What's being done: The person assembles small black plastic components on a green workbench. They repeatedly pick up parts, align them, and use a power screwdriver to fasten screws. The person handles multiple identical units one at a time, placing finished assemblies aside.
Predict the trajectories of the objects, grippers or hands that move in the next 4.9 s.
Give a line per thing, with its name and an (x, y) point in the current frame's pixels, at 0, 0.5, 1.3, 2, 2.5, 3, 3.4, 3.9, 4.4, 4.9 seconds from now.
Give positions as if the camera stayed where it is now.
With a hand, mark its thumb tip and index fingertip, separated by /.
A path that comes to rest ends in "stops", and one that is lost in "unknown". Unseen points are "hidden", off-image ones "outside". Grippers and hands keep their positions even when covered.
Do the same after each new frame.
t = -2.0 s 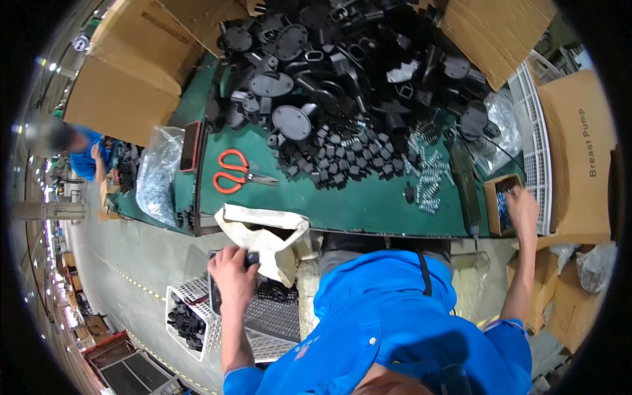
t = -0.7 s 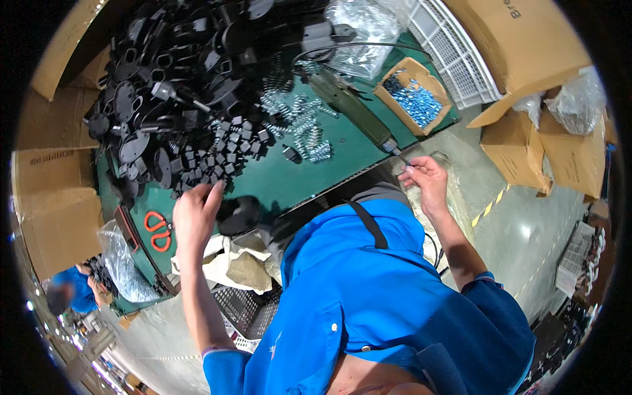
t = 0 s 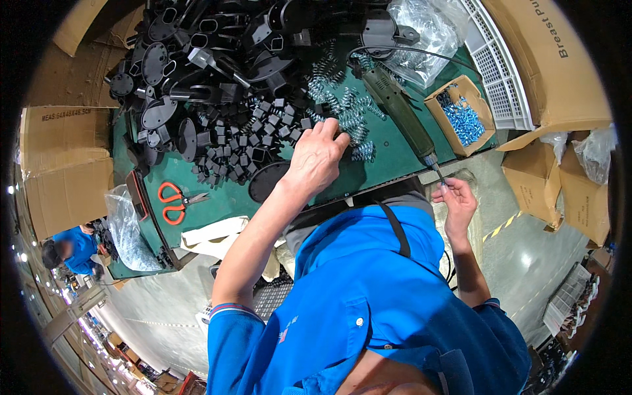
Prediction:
black oval plastic housing: (269, 182) (269, 182) (269, 182) (272, 186) (294, 197) (294, 197) (307, 187) (309, 187) (310, 187) (303, 193)
small metal coil spring: (336, 131) (324, 140) (241, 165) (255, 156) (274, 154) (294, 152) (310, 151) (311, 155) hidden hidden
small black plastic block: (329, 145) (329, 145) (329, 145) (329, 145) (337, 138) (346, 131) (333, 145) (322, 146) (308, 155) (309, 160)
left hand: (333, 150)/(344, 140) (326, 144)/(324, 139) (240, 169)/(235, 162) (256, 159)/(250, 151) (292, 140)/(287, 131) (300, 142)/(296, 133) (315, 162)/(305, 142) (320, 177)/(300, 156) (321, 175)/(302, 155) (281, 178)/(300, 166)
right hand: (444, 186)/(444, 181) (446, 186)/(446, 180) (450, 179)/(449, 170) (310, 199)/(313, 176) (349, 137)/(346, 112) (347, 139)/(345, 124) (337, 152)/(337, 139) (329, 155)/(323, 140) (317, 165)/(308, 147) (316, 167)/(309, 148)

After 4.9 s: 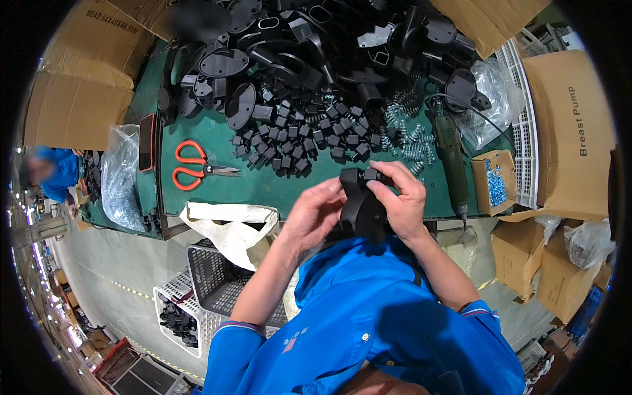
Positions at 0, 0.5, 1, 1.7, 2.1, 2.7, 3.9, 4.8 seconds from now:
dark green power screwdriver: (450, 158) (450, 158) (450, 158) (450, 158) (446, 149) (488, 154) (508, 135) (477, 141)
black oval plastic housing: (362, 205) (363, 222) (352, 189) (338, 194) (347, 186) (355, 186) stops
small black plastic block: (371, 176) (367, 187) (362, 178) (363, 186) (365, 180) (380, 181) hidden hidden
left hand: (335, 183)/(352, 178) (348, 201)/(356, 178) (351, 192)/(356, 161) (358, 194)/(360, 172) (360, 194)/(366, 165) (378, 195)/(382, 169) (383, 190)/(384, 174) (386, 190)/(387, 173)
right hand: (372, 185)/(373, 165) (366, 201)/(366, 178) (366, 192)/(365, 173) (371, 195)/(369, 178) (442, 183)/(462, 154) (467, 177)/(463, 139) (476, 153)/(480, 108) (432, 155)/(450, 108)

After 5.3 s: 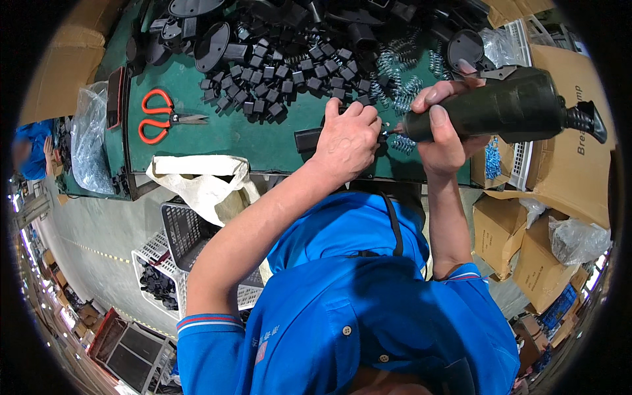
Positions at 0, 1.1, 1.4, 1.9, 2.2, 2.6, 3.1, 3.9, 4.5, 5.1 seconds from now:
dark green power screwdriver: (489, 107) (550, 122) (451, 101) (454, 121) stops
black oval plastic housing: (339, 135) (332, 136) (250, 206) hidden hidden hidden hidden hidden hidden hidden
black oval plastic housing: (212, 46) (212, 46) (212, 46) (212, 46) (225, 41) (192, 67) (337, 147) stops
left hand: (370, 145)/(374, 126) (361, 144)/(367, 122) (277, 193)/(278, 166) (203, 124)/(186, 106) (223, 44)/(194, 55) (179, 66)/(173, 69) (346, 106)/(328, 100) (380, 92)/(385, 89) (385, 100)/(391, 94) (382, 110)/(382, 93)
right hand: (435, 111)/(464, 63) (492, 132)/(499, 78) (443, 129)/(463, 110) (485, 153)/(491, 150) (485, 152)/(492, 153) (486, 150)/(490, 148) (487, 145)/(490, 150) (496, 139)/(495, 141) (499, 151)/(498, 145) (442, 197)/(450, 190)

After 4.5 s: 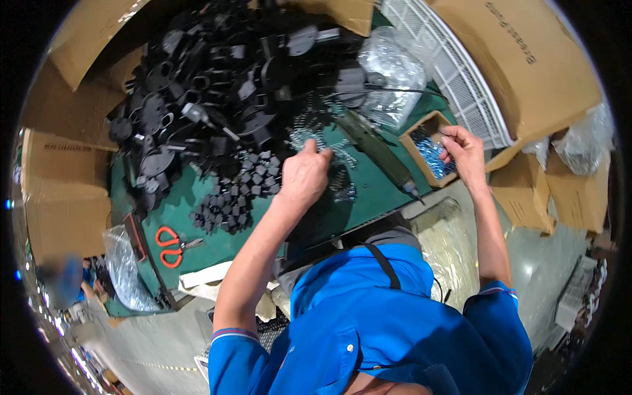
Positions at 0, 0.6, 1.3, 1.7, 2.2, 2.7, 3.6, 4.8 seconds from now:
small metal coil spring: hidden (315, 165) (314, 173) (293, 176) (296, 178) (282, 188) (289, 185) (300, 193)
small black plastic block: hidden hidden hidden hidden hidden hidden (305, 158) (306, 185)
left hand: (321, 166)/(323, 158) (320, 177)/(311, 165) (313, 176)/(312, 168) (290, 179)/(297, 177) (291, 185)/(296, 181) (279, 194)/(283, 190) (292, 190)/(286, 181) (299, 200)/(288, 188)
right hand: (443, 138)/(439, 133) (420, 211)/(424, 201) (423, 206)/(426, 199) (428, 201)/(429, 196) (430, 205)/(430, 195) (428, 206)/(428, 194) (314, 157)/(314, 140) (307, 194)/(302, 181)

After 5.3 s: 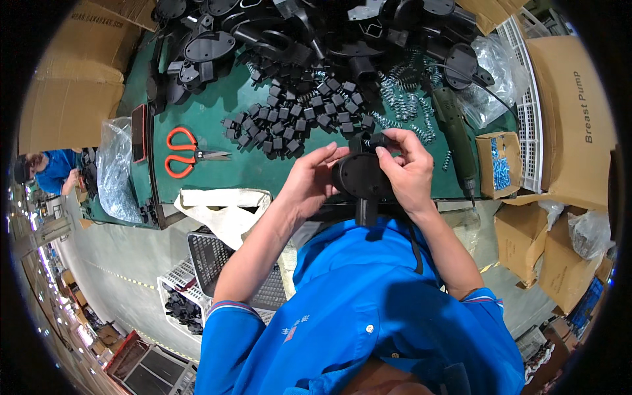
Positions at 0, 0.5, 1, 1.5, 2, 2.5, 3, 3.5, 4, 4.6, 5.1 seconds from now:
dark green power screwdriver: (456, 138) (456, 138) (456, 138) (456, 138) (449, 117) (496, 132) (466, 133) (457, 161) (457, 161) (448, 162) (445, 172)
black oval plastic housing: (362, 176) (361, 210) (340, 179) (337, 182) (336, 173) stops
small black plastic block: (378, 140) (369, 172) (368, 170) (367, 172) (370, 168) (377, 167) hidden hidden hidden hidden hidden
left hand: (339, 146)/(357, 152) (352, 186)/(363, 176) (357, 178)/(358, 154) (358, 183)/(361, 158) (361, 179)/(365, 151) (365, 177)/(365, 155) (370, 178)/(368, 155) (371, 179)/(365, 165) (370, 177)/(366, 162) (370, 177)/(367, 162) (363, 176)/(365, 167)
right hand: (376, 152)/(382, 135) (369, 185)/(376, 168) (373, 177)/(369, 161) (375, 176)/(371, 163) (443, 138)/(467, 111) (464, 136)/(471, 89) (425, 137)/(445, 87) (403, 164)/(424, 100) (402, 164)/(427, 97) (404, 168)/(424, 100) (386, 175)/(397, 122)

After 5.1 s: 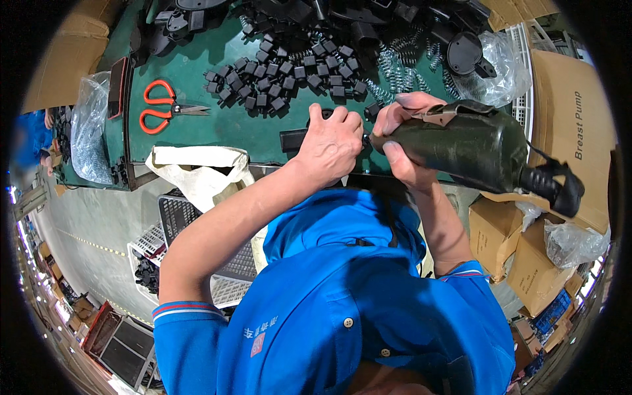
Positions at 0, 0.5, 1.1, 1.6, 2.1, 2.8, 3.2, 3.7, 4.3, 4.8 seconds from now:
dark green power screwdriver: (454, 146) (550, 150) (463, 118) (464, 127) stops
black oval plastic housing: (324, 136) (319, 140) (207, 182) hidden hidden hidden hidden hidden hidden hidden
black oval plastic housing: (359, 18) (359, 18) (359, 18) (361, 20) (309, 142) (345, 151) (358, 158) stops
small metal coil spring: (438, 140) (438, 140) hidden hidden (427, 163) hidden hidden hidden hidden hidden
small black plastic block: hidden hidden hidden hidden hidden hidden hidden (368, 89) (354, 127) (346, 117)
left hand: (348, 145)/(351, 135) (350, 150)/(352, 128) (229, 192)/(219, 163) (354, 42)/(368, 26) (285, 157)/(285, 155) (330, 175)/(305, 178) (378, 117)/(364, 103) (364, 95)/(361, 85) (354, 140)/(361, 120) (347, 133)/(353, 106)
right hand: (378, 144)/(399, 90) (489, 136)/(488, 99) (431, 137)/(441, 134) (423, 145)/(427, 141) (425, 162)/(424, 160) (347, 126)/(369, 117) (483, 139)/(489, 139) (489, 155)/(492, 151) (469, 203)/(471, 201) (442, 204)/(444, 202)

